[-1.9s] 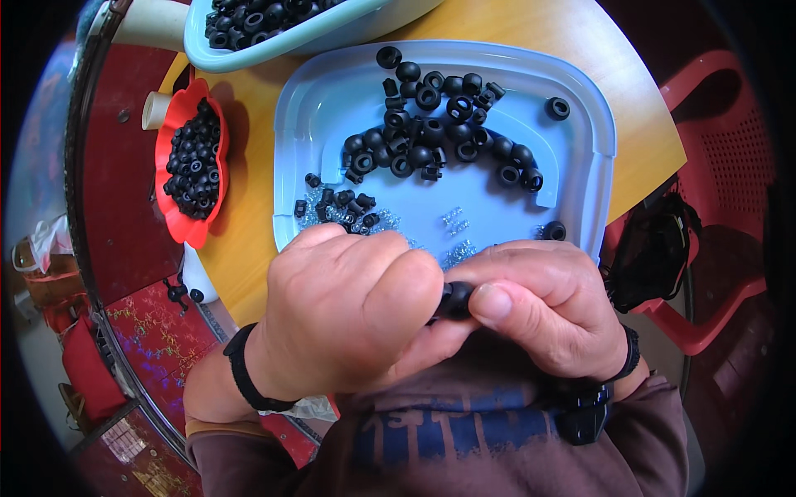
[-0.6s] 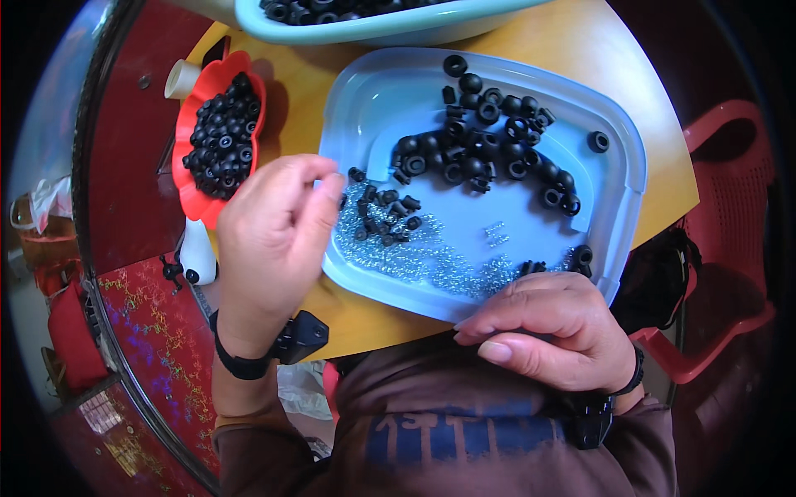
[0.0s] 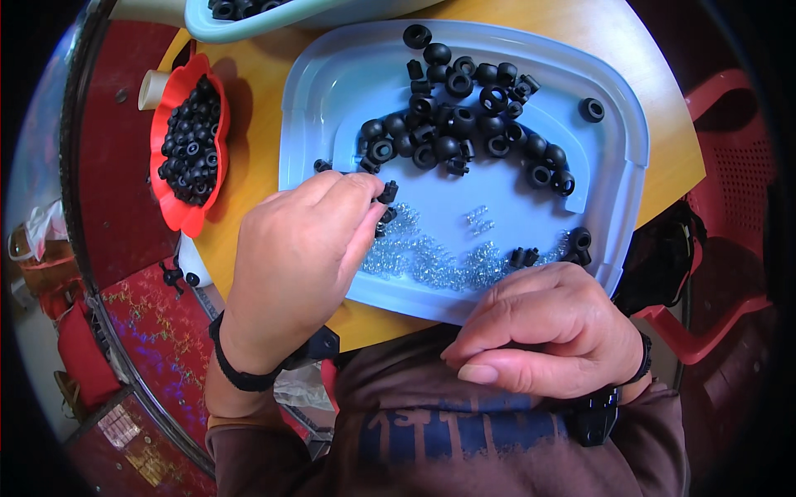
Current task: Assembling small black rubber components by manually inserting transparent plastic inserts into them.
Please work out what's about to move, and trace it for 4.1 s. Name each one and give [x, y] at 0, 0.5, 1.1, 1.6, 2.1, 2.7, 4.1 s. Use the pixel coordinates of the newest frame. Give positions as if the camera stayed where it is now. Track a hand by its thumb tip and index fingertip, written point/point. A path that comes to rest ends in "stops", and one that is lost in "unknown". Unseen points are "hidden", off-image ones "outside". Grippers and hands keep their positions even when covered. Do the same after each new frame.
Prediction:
black ball-shaped shell: [445, 147] [439, 162] [431, 182] [480, 267] [497, 297] [485, 374] [496, 326]
left hand: [375, 213]/[368, 194] [428, 175]/[437, 150] [411, 202]/[416, 168] [463, 284]/[466, 233] [474, 311]/[497, 253] [447, 265]/[453, 209] [431, 251]/[446, 237]
right hand: [475, 371]/[472, 361] [474, 371]/[467, 366] [492, 322]/[474, 315] [517, 294]/[492, 265] [536, 276]/[489, 293] [504, 382]/[483, 363] [509, 348]/[491, 324]

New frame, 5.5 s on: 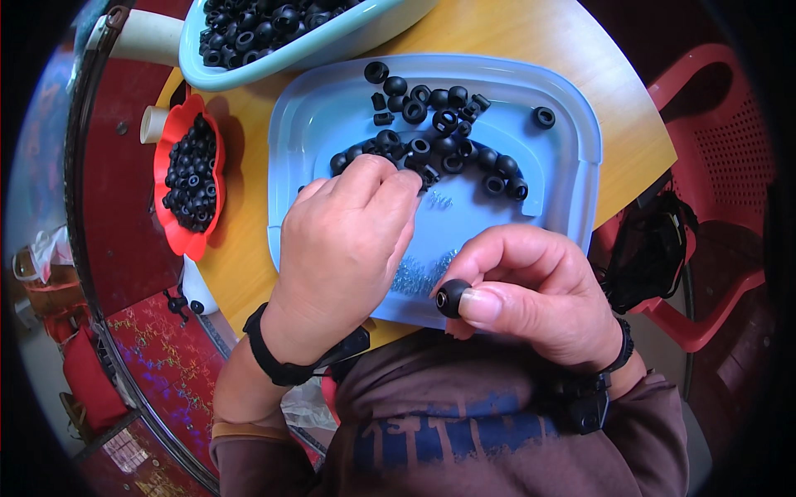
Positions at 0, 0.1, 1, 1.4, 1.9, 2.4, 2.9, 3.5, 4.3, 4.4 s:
black ball-shaped shell: [453, 298] [454, 297] [465, 293] [466, 288] [465, 284] [463, 287] [463, 290] [454, 305] [448, 296] [448, 297]
left hand: [401, 206]/[410, 183] [405, 203]/[412, 180] [427, 306]/[432, 279] [428, 298]/[438, 266] [430, 295]/[449, 261] [449, 298]/[452, 267] [467, 306]/[447, 256] [468, 315]/[413, 267] [461, 294]/[394, 283] [454, 292]/[393, 287]
right hand: [475, 302]/[451, 284] [475, 301]/[451, 283] [484, 292]/[460, 282] [485, 291]/[457, 279] [485, 285]/[456, 273] [490, 284]/[456, 267] [481, 294]/[448, 257] [476, 308]/[445, 277] [466, 311]/[446, 281] [458, 318]/[436, 296]

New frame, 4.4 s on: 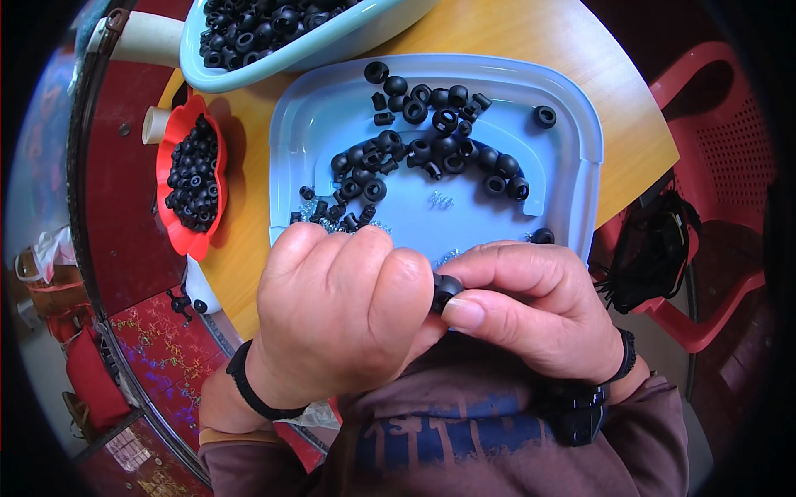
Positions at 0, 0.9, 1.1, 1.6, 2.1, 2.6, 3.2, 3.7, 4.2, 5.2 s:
black ball-shaped shell: [445, 293] [230, 215] hidden hidden hidden hidden hidden hidden hidden hidden
black ball-shaped shell: [341, 163] [341, 163] [341, 163] [338, 162] [359, 198] [438, 282] [454, 327] [469, 321] [475, 276] [468, 291]
small shiny coil spring: hidden hidden hidden hidden hidden hidden hidden hidden [441, 288] [454, 298]
left hand: [451, 288]/[391, 283] [257, 215]/[239, 217] [185, 192]/[177, 186] [330, 181]/[325, 161] [348, 216]/[341, 183] [415, 274]/[431, 259] [408, 244]/[410, 230] [424, 213]/[426, 200] [417, 288]/[413, 268] [427, 310]/[432, 283]
right hand: [455, 315]/[434, 293] [468, 305]/[445, 293] [462, 308]/[442, 297] [453, 320]/[437, 311] [460, 301]/[442, 289] [468, 305]/[434, 259] [461, 348]/[456, 314] [472, 356]/[476, 307] [489, 292]/[483, 249] [487, 309]/[477, 266]

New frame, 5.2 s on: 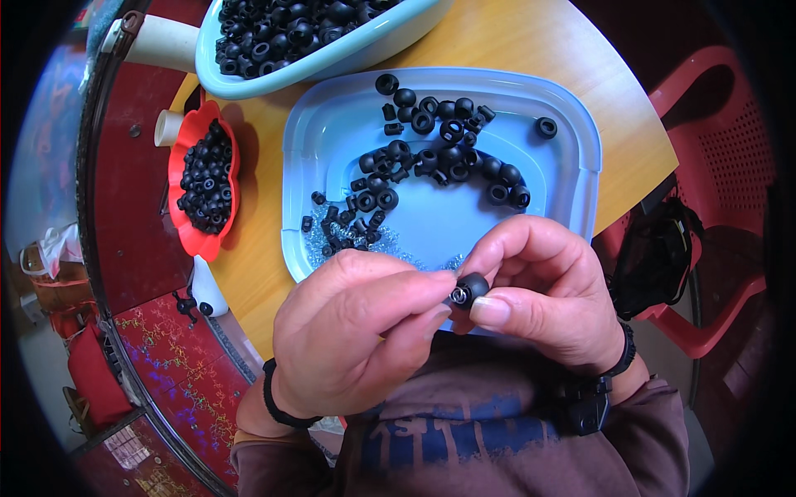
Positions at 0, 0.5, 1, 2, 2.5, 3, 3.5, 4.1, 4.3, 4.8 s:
black ball-shaped shell: [470, 290] [464, 283] [459, 283] [496, 251] [506, 240] [486, 254] [474, 277] [492, 269] [496, 265] [500, 258]
small black plunger insert: [440, 178] [440, 178] [440, 178] [440, 178] [440, 178] [440, 178] [440, 178] [440, 178] [440, 178] [436, 195]
small shiny coil spring: [458, 296] [450, 286] [442, 277] hidden hidden hidden hidden hidden hidden hidden
small shiny coil spring: hidden hidden hidden hidden hidden [437, 240] [455, 268] [482, 268] [488, 262] [491, 256]
left hand: [432, 308]/[437, 281] [424, 289]/[436, 273] [419, 279]/[423, 266] [379, 233]/[380, 218] [408, 242]/[406, 223] [414, 246]/[422, 221] [439, 280]/[453, 239] [421, 268]/[428, 228] [419, 199]/[422, 183] [428, 210]/[431, 186]
right hand: [488, 306]/[479, 266] [470, 309]/[471, 269] [466, 313]/[468, 274] [503, 266]/[501, 238] [521, 244]/[516, 222] [498, 272]/[499, 235] [483, 299]/[482, 256] [507, 291]/[495, 246] [512, 279]/[503, 232] [516, 276]/[502, 236]

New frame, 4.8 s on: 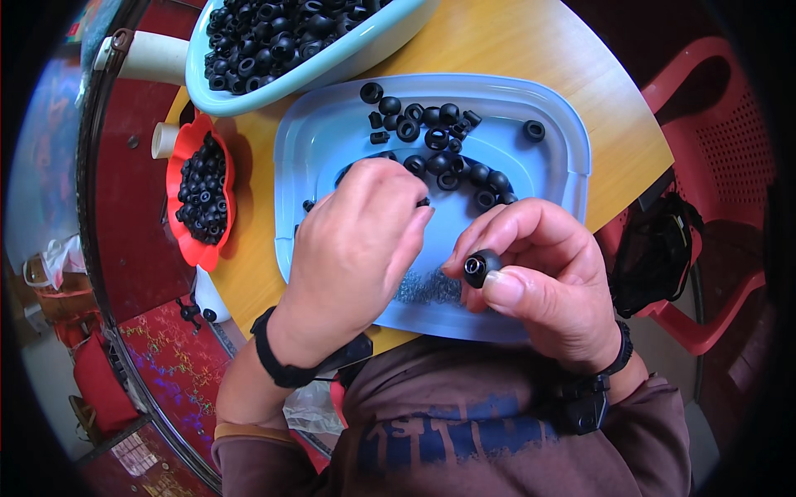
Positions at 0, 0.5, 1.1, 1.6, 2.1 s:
black ball-shaped shell: [483, 267] [463, 279] [462, 278] [463, 278] [461, 288]
small black plunger insert: [423, 203] [434, 281] [441, 276] [447, 282] hidden
small shiny coil spring: [473, 266] [452, 278] hidden hidden hidden
left hand: [416, 217]/[417, 194] [417, 286]/[425, 252] [426, 282]/[424, 240] [424, 287]/[440, 254] [427, 299]/[450, 270]
right hand: [497, 286]/[485, 245] [479, 300]/[472, 256] [473, 304]/[468, 260] [474, 298]/[470, 259] [473, 306]/[470, 268]

